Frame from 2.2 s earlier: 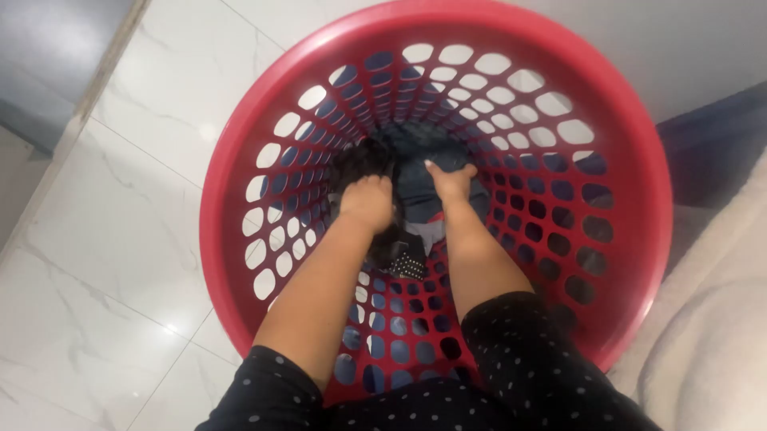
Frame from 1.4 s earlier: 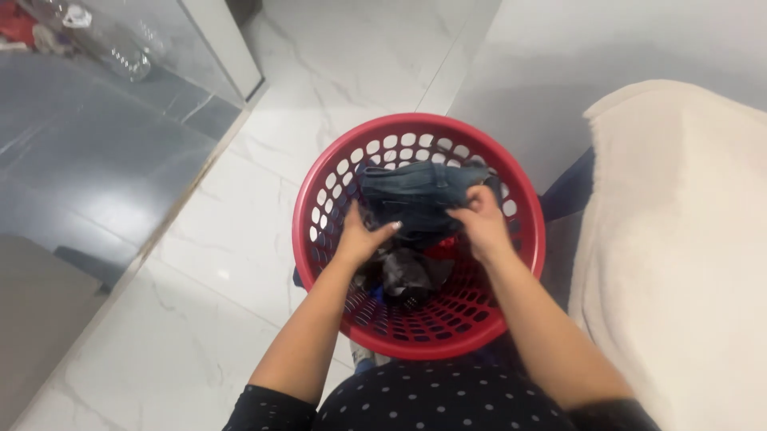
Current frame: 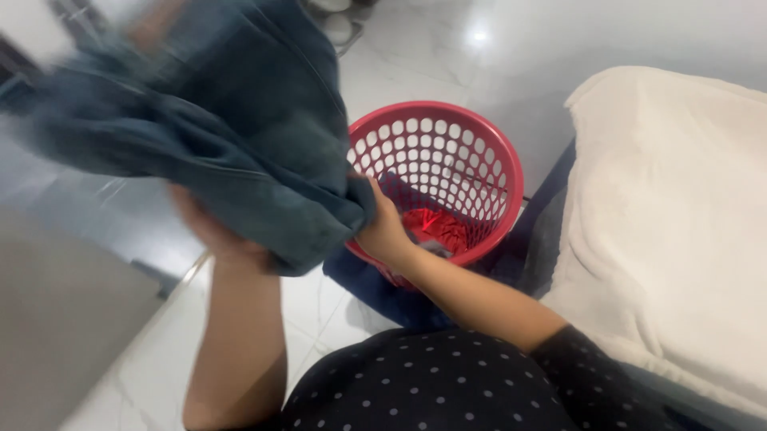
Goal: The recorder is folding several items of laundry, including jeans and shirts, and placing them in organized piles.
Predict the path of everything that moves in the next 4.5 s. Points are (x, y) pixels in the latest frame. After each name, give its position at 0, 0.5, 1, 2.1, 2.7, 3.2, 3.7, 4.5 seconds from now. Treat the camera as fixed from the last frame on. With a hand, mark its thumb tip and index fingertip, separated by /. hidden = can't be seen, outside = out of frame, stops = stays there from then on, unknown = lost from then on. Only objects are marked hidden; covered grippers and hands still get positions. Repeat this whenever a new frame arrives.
blue denim jeans: (222, 132) (59, 389) outside outside outside outside outside outside
left hand: (178, 174)/(212, 135) outside outside outside outside outside outside outside
right hand: (335, 215)/(343, 177) outside/(197, 397) (284, 364)/(258, 347) (304, 370)/(287, 372) outside (292, 414)/(288, 398) outside (299, 427)/outside

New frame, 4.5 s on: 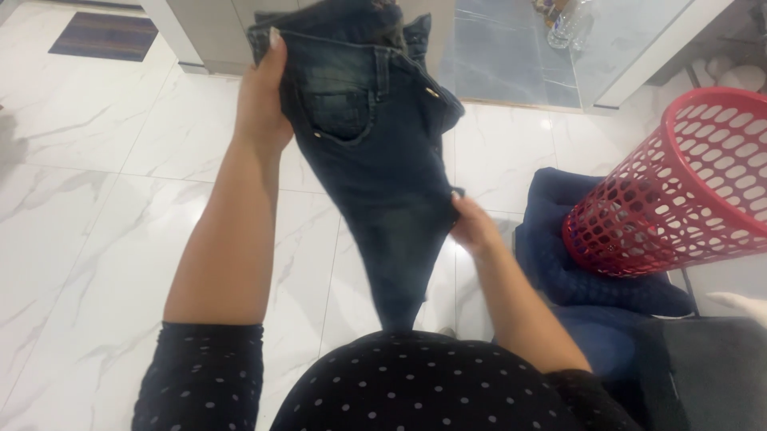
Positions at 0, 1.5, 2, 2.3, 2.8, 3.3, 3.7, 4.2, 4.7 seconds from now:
blue denim jeans: (378, 168) hidden (532, 83) (453, 70) (603, 271) outside outside outside outside
right hand: (456, 197)/(446, 195) (495, 241)/(483, 248) (522, 216)/(492, 190) (558, 249)/(551, 224) outside unknown

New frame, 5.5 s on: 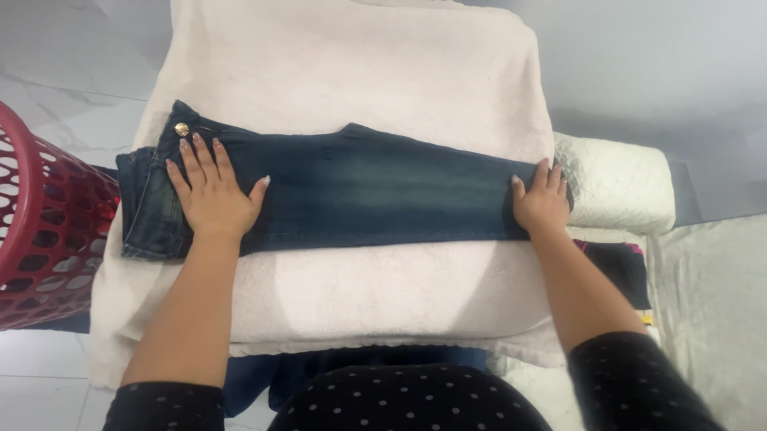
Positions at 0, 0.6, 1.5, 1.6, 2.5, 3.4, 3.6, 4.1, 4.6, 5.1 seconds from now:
blue denim jeans: (360, 189) (360, 189) (394, 211) (358, 209) (317, 203) (293, 202) (293, 202) (293, 202) (299, 192) (337, 230)
left hand: (264, 179)/(211, 140) (458, 192)/(449, 165) (458, 138)/(476, 121) (489, 149)/(475, 90) (212, 192)/(205, 176) (172, 203)/(135, 171) (272, 200)/(248, 158) (235, 188)/(177, 151) (300, 222)/(290, 208) (411, 290)/(416, 272)
right hand: (513, 178)/(546, 158) (557, 232)/(529, 240) (640, 152)/(643, 125) (532, 173)/(544, 128) (411, 227)/(417, 202) (378, 246)/(387, 236) (357, 192)/(364, 156) (416, 173)/(440, 145) (443, 200)/(449, 193) (520, 213)/(512, 206)

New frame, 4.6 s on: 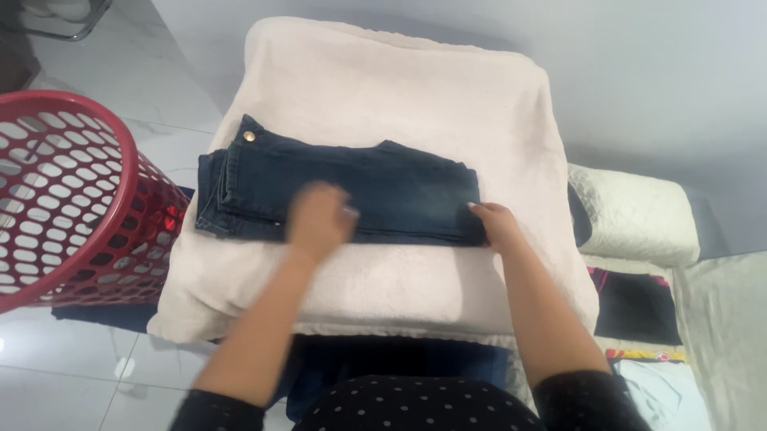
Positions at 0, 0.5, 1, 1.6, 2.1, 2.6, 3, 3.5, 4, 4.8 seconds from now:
blue denim jeans: (348, 189) (389, 212) (524, 305) outside outside outside outside outside outside outside
left hand: (351, 209)/(343, 198) (444, 275)/(448, 262) (515, 327)/(522, 318) outside outside outside outside outside outside outside
right hand: (472, 204)/(478, 200) (544, 202)/(537, 199) (658, 424)/(651, 405) outside outside outside outside outside outside outside

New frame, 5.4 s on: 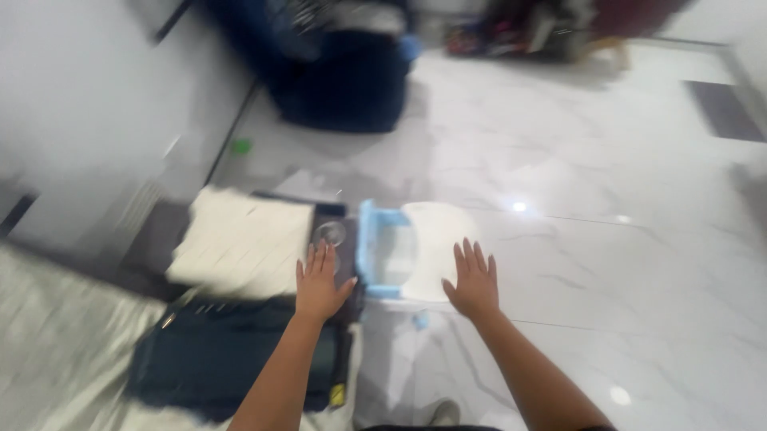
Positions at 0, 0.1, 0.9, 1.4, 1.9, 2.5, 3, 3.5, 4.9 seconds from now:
left hand: (355, 283)/(330, 246) (411, 263)/(397, 221) outside outside outside unknown
right hand: (444, 284)/(456, 247) (508, 281)/(530, 247) outside outside unknown

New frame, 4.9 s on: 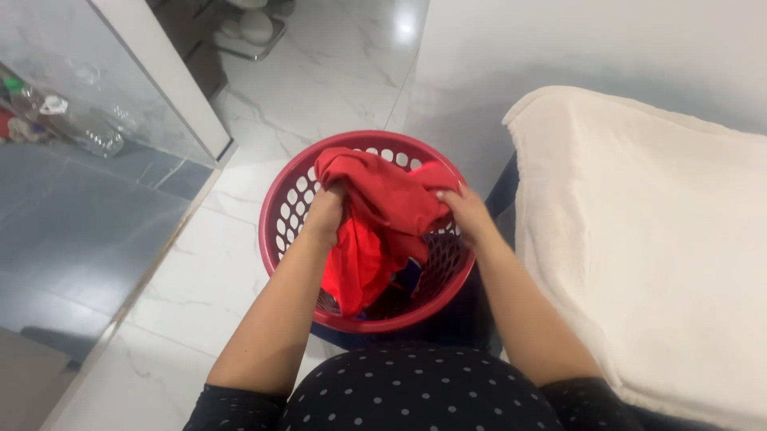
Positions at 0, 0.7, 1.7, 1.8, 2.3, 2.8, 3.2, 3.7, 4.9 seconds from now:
two-tone red shirt: (378, 215) (506, 270) outside outside (710, 258) (696, 248) (669, 237) (645, 219) (676, 239)
left hand: (343, 178)/(353, 169) (563, 219)/(600, 229) outside outside (638, 274)/(637, 252) (712, 314)/(690, 304) outside outside (671, 307)/(684, 255)
right hand: (437, 194)/(432, 183) (503, 342)/(509, 296) outside outside outside outside outside/(750, 163) outside/(759, 281) outside

